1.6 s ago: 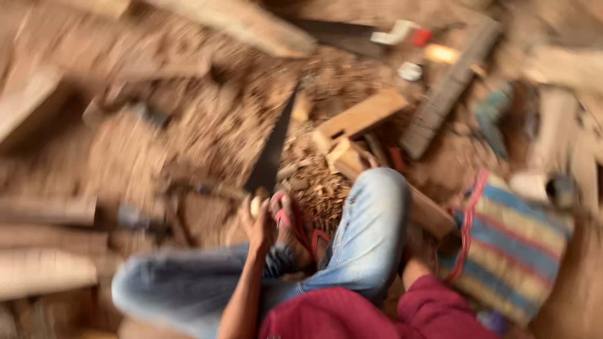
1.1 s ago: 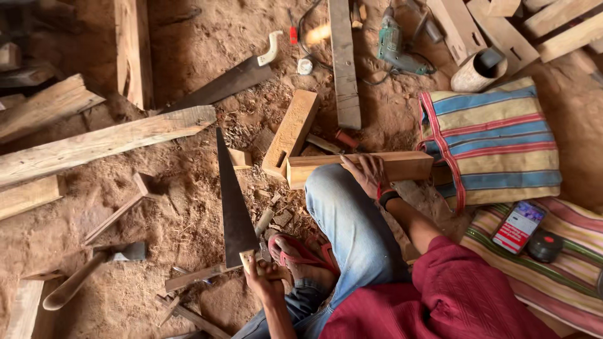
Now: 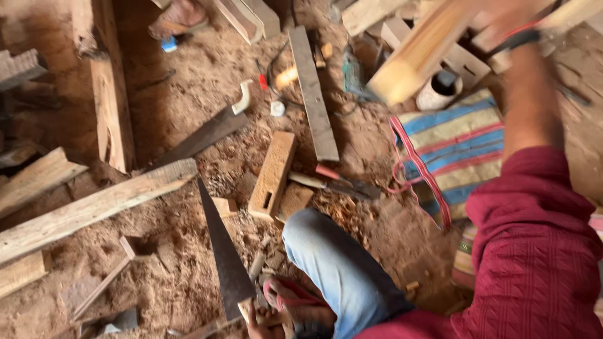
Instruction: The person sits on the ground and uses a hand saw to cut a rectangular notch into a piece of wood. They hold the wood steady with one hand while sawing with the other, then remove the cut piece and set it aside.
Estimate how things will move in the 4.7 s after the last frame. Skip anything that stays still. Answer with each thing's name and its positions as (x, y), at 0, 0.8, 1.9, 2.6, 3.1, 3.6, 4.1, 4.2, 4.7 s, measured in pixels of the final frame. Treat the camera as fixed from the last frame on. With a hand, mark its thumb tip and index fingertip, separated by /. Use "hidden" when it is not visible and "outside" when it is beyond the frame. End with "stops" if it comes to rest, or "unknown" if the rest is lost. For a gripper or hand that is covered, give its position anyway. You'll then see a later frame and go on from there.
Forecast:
hand saw with cream wooden handle: (229, 266) (225, 265) (193, 298) (194, 306) stops
short squared wooden block: (429, 45) hidden hidden hidden hidden hidden (346, 29) stops
long rough wooden beam with tapered end: (89, 209) (89, 209) (89, 209) (89, 209) (89, 209) (67, 255) (290, 163) (295, 161) (279, 156)
left hand: (245, 300)/(255, 304) (242, 304)/(244, 304) (220, 338)/outside (278, 291)/(256, 300) (277, 295)/(257, 300) (271, 283)/(251, 291) (279, 278)/(261, 283) (280, 281)/(262, 287) (278, 288)/(261, 295)
right hand: (441, 50)/(451, 15) (308, 177)/(296, 162) (287, 197)/(266, 184) (205, 182)/(179, 155) (202, 195)/(180, 163) (240, 176)/(239, 162) (444, 127)/(437, 104) (452, 132)/(447, 109) (427, 132)/(428, 114)

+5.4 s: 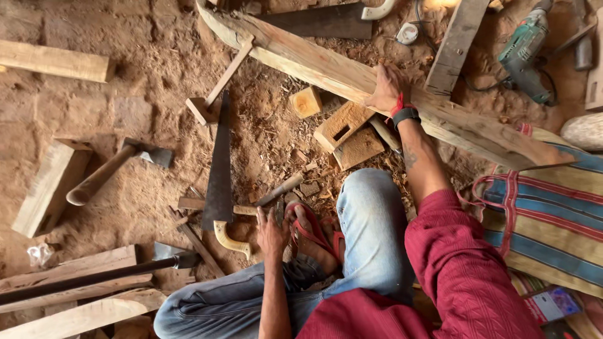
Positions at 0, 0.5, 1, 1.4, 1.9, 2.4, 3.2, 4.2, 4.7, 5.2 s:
hand saw with cream wooden handle: (220, 179) (220, 179) (220, 179) (220, 179) (220, 179) (220, 179) (220, 179) (220, 179) (217, 177) (197, 207)
long rough wooden beam with tapered end: (377, 91) (365, 92) (358, 103) (362, 105) (365, 107) (367, 109) (399, 136) (387, 150) (401, 134) (398, 132)
left hand: (288, 215)/(272, 206) (287, 213)/(269, 205) (284, 215)/(268, 204) (286, 211)/(267, 202) (285, 210)/(267, 199) (285, 211)/(266, 200) (289, 207)/(272, 197) (230, 227)/(202, 227) (232, 217)/(221, 216) (221, 268)/(202, 265)
right hand: (358, 104)/(374, 64) (358, 112)/(379, 79) (362, 132)/(368, 110) (365, 121)/(360, 110) (363, 121)/(361, 114) (364, 119)/(359, 110) (386, 146)/(391, 106) (376, 129)/(369, 101) (375, 129)/(380, 86) (367, 129)/(381, 85)

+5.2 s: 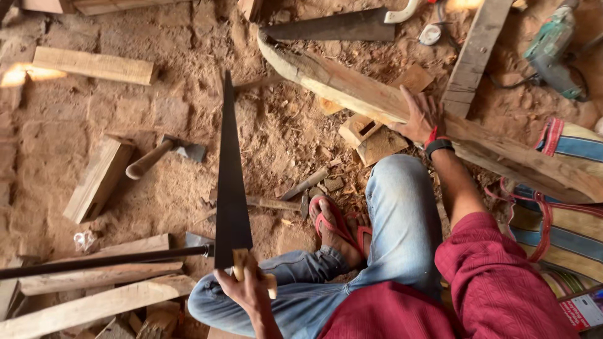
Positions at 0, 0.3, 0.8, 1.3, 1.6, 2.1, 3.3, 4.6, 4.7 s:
hand saw with cream wooden handle: (232, 193) (281, 182) (370, 143) (387, 107) (390, 99) (378, 133) (374, 141) (405, 65) (386, 111)
long rough wooden beam with tapered end: (424, 121) (425, 123) (423, 125) (422, 125) (424, 126) (422, 127) (423, 126) (438, 123) (436, 123)
left hand: (250, 254)/(232, 251) (298, 240)/(278, 225) (360, 197)/(355, 170) (378, 151)/(376, 128) (382, 142)/(377, 119) (364, 189)/(359, 162) (355, 213)/(354, 184) (387, 134)/(386, 105) (368, 180)/(369, 151)
right hand: (391, 128)/(404, 85) (390, 126)/(400, 83) (389, 130)/(395, 91) (391, 131)/(395, 93) (392, 132)/(395, 93) (389, 131)/(393, 94) (387, 126)/(397, 92) (394, 120)/(400, 84) (393, 120)/(401, 84)

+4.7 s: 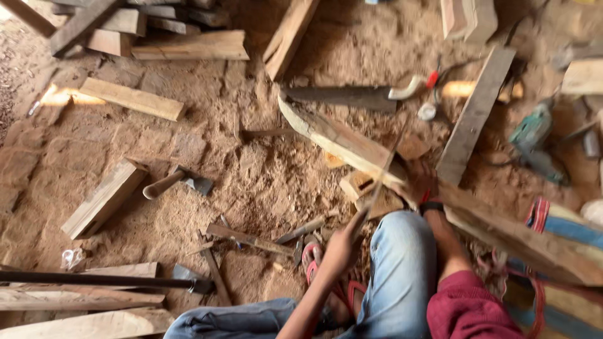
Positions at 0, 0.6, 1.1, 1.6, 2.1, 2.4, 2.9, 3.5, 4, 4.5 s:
hand saw with cream wooden handle: (383, 174) (400, 141) (375, 187) (350, 245) (389, 161) (350, 246) (364, 209) (396, 151) (378, 183) (349, 248)
left hand: (362, 236)/(364, 208) (384, 194)/(383, 167) (358, 242)/(359, 210) (326, 312)/(331, 284) (372, 218)/(373, 189) (327, 311)/(330, 283) (351, 259)/(352, 232) (378, 203)/(377, 176) (358, 241)/(360, 215) (320, 325)/(323, 295)

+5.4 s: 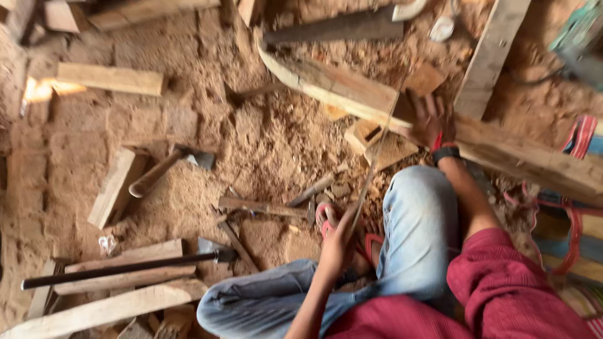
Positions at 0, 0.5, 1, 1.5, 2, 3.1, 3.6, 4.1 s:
hand saw with cream wooden handle: (375, 158) (363, 193) (413, 66) (371, 171) (366, 185) (405, 85) (354, 218) (385, 148)
left hand: (357, 230)/(358, 202) (348, 250)/(350, 226) (398, 131)/(393, 102) (350, 248)/(355, 218) (342, 248)/(347, 225) (377, 166)/(379, 140) (339, 275)/(336, 250) (368, 221)/(367, 193)
right hand: (395, 129)/(410, 87) (405, 124)/(413, 92) (404, 124)/(416, 85) (397, 128)/(413, 88) (401, 124)/(413, 84) (403, 122)/(410, 81) (397, 125)/(411, 82) (398, 123)/(415, 75)

